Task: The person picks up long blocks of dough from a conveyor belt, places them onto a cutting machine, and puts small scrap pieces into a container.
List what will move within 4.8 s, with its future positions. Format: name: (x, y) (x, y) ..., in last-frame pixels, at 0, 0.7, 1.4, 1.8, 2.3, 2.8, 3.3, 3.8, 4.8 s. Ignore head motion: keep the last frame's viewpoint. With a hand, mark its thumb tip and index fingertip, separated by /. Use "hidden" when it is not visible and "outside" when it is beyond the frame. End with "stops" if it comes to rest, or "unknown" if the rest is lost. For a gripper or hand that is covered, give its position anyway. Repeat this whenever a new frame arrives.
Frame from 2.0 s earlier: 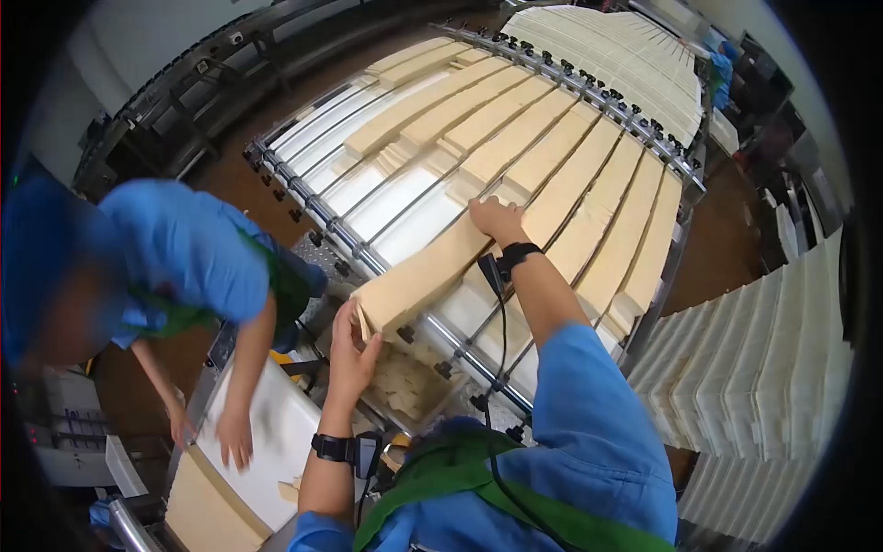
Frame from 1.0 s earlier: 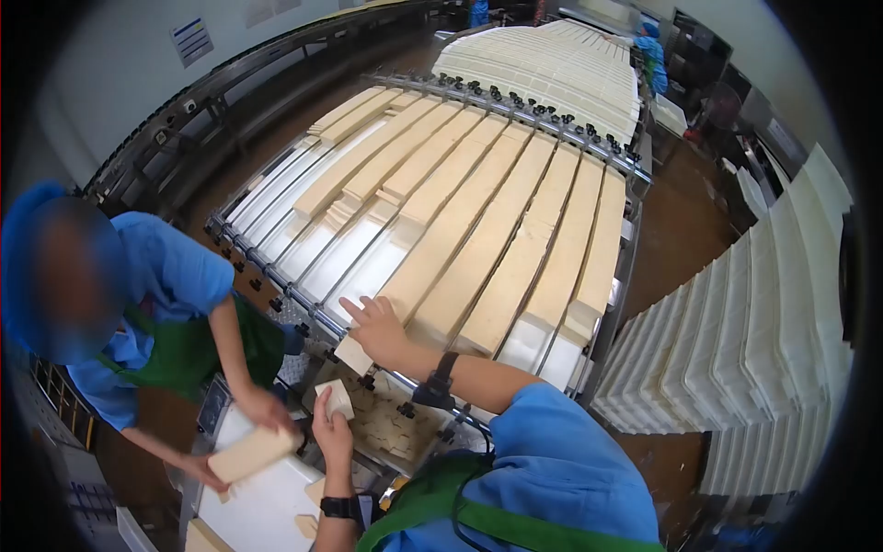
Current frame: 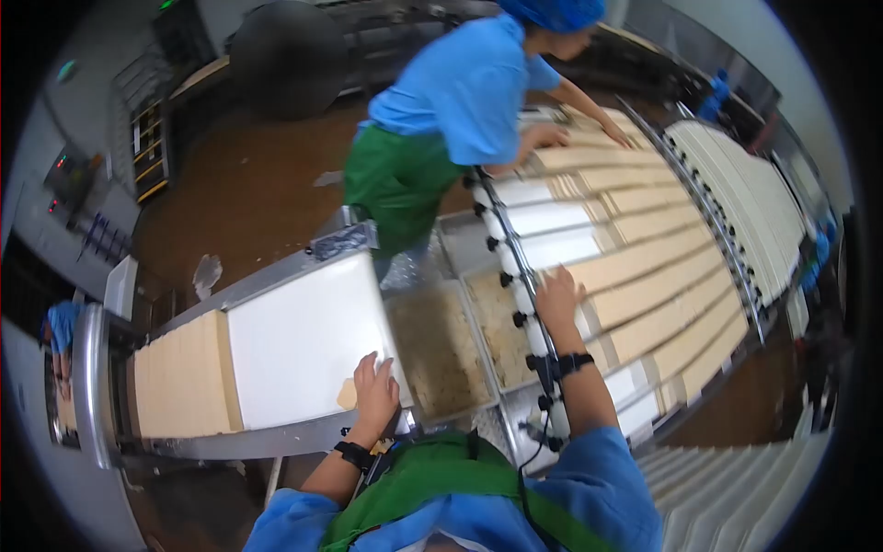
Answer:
long dough block: (203, 373) (203, 373) (203, 373) (203, 373) (203, 373) (203, 373) (199, 364) (317, 322) (556, 245)
small flat dough scrap: (348, 395) (407, 375) hidden hidden hidden hidden hidden hidden hidden
left hand: (392, 380)/(387, 360) (408, 376)/(399, 362) (389, 402)/(391, 395) (331, 412)/(333, 409) (241, 410)/(218, 416) (244, 406)/(215, 405) (244, 408)/(216, 405) (320, 401)/(295, 378) (500, 260)/(497, 232)
right hand: (540, 291)/(547, 277) (556, 282)/(561, 264) (556, 284)/(567, 263) (522, 296)/(533, 291) (339, 356)/(341, 352) (258, 344)/(258, 318) (210, 340)/(215, 316) (332, 296)/(363, 273) (600, 230)/(606, 237)

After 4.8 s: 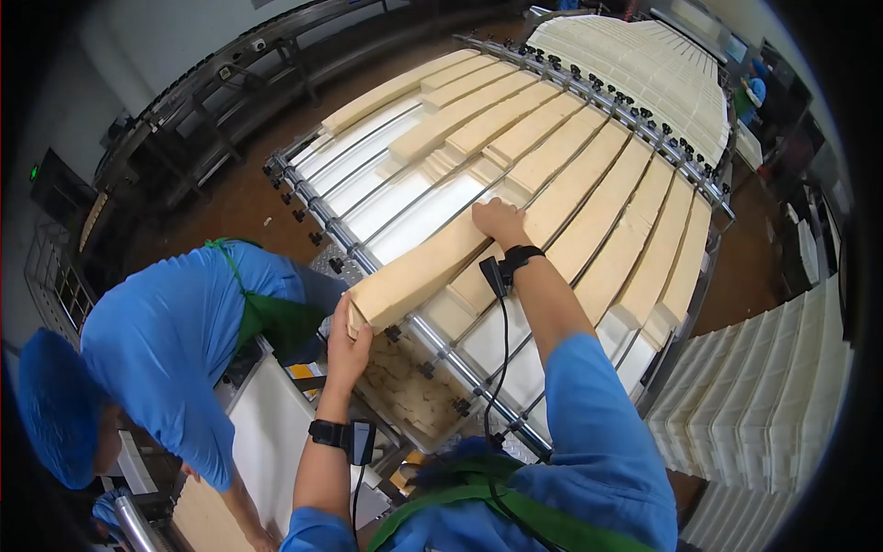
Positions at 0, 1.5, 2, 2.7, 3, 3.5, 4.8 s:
long dough block: (421, 272) hidden hidden (473, 225) stops
long dough block: (226, 514) (226, 514) (219, 506) (256, 469) (316, 450) (597, 448) (654, 405)
left hand: (367, 325)/(351, 294) (259, 530)/(250, 546) (261, 527)/(241, 535) (294, 514)/(261, 504) (324, 489)/(291, 473) (524, 511)/(551, 484) (494, 446)/(512, 409)
right hand: (479, 208)/(493, 206) (263, 458)/(251, 444) (203, 482)/(190, 460) (242, 430)/(252, 397) (330, 392)/(369, 362) (634, 358)/(649, 351) (634, 320)/(658, 301)

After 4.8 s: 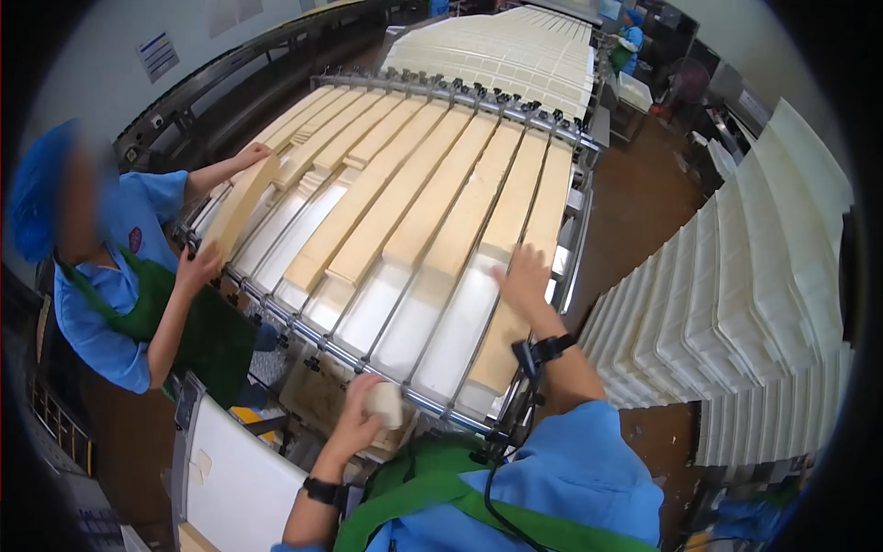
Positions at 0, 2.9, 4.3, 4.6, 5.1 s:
long dough block: (506, 335) (484, 347) stops
right hand: (492, 272)/(517, 249) (308, 356)/(310, 327) stops

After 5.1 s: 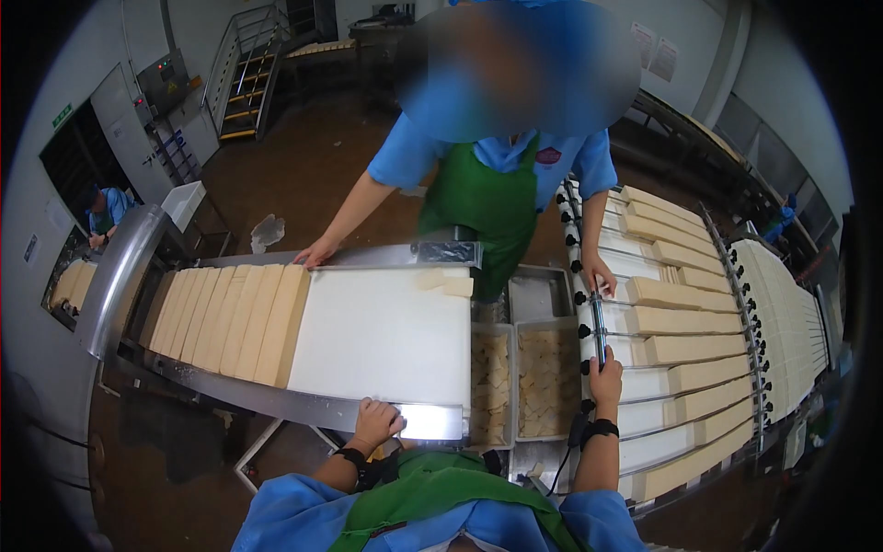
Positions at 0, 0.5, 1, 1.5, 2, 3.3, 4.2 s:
long dough block: (259, 323) (259, 323) (259, 323) (259, 323) (259, 323) (522, 357) (682, 441)
left hand: (402, 419)/(395, 416) (400, 420)/(392, 416) (398, 420)/(392, 417) (276, 377)/(249, 368) (283, 365)/(253, 353) (450, 394)/(451, 355) (634, 453)/(655, 443)
right hand: (593, 360)/(609, 347) (592, 360)/(608, 347) (594, 356)/(607, 345) (508, 340)/(510, 338) (328, 316)/(336, 291) (561, 345)/(592, 355) (689, 424)/(702, 433)

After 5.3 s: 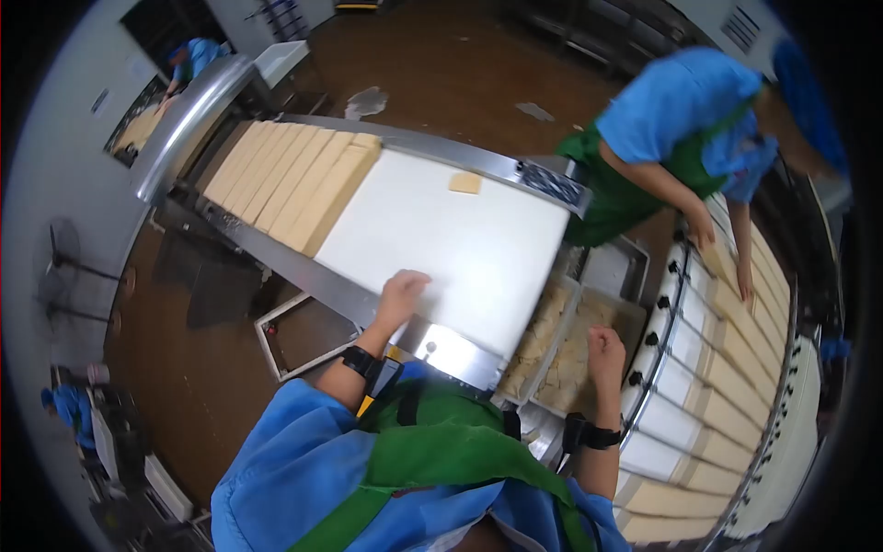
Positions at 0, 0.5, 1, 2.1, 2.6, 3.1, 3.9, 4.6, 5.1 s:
long dough block: (331, 197) (331, 197) (344, 198) (516, 300) (627, 396) (643, 457) (647, 456) (676, 471) (676, 471)
pale dough end piece: hidden hidden hidden hidden hidden (621, 456) (621, 409) hidden hidden
left hand: (419, 284)/(425, 282) (326, 238)/(297, 221) (332, 239)/(302, 218) (449, 288)/(430, 262) (560, 386)/(590, 359) (609, 468)/(635, 456) (609, 409)/(637, 398) (516, 368)/(523, 332) (438, 315)/(447, 301)
right hand: (589, 333)/(592, 335) (433, 218)/(457, 200) (346, 155)/(370, 135) (571, 318)/(617, 333) (676, 428)/(688, 449) (685, 465)/(678, 471) (704, 458)/(705, 461) (704, 408)/(707, 407) (581, 324)/(589, 326)

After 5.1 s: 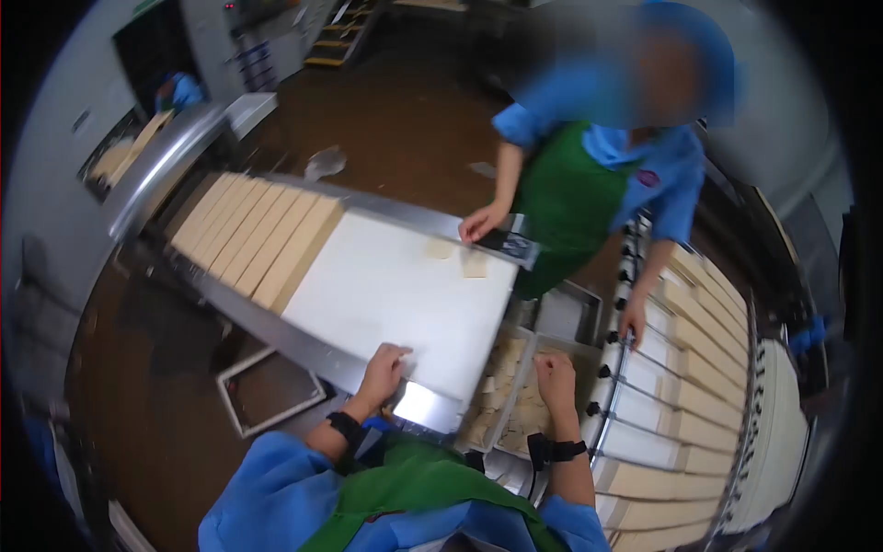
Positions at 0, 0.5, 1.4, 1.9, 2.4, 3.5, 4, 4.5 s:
long dough block: (299, 253) (299, 253) (321, 253) (495, 343) (630, 438) (669, 458) stops
left hand: (401, 365)/(409, 351) (284, 299)/(260, 288) (310, 309)/(289, 281) (428, 365)/(430, 325) (590, 441)/(612, 413) (494, 409)/(497, 408) (486, 413)/(488, 410) (486, 410)/(486, 408)
right hand: (535, 364)/(542, 365) (386, 287)/(393, 277) (353, 233)/(382, 219) (537, 333)/(570, 346) (659, 443)/(662, 453) (578, 418)/(601, 404) stops

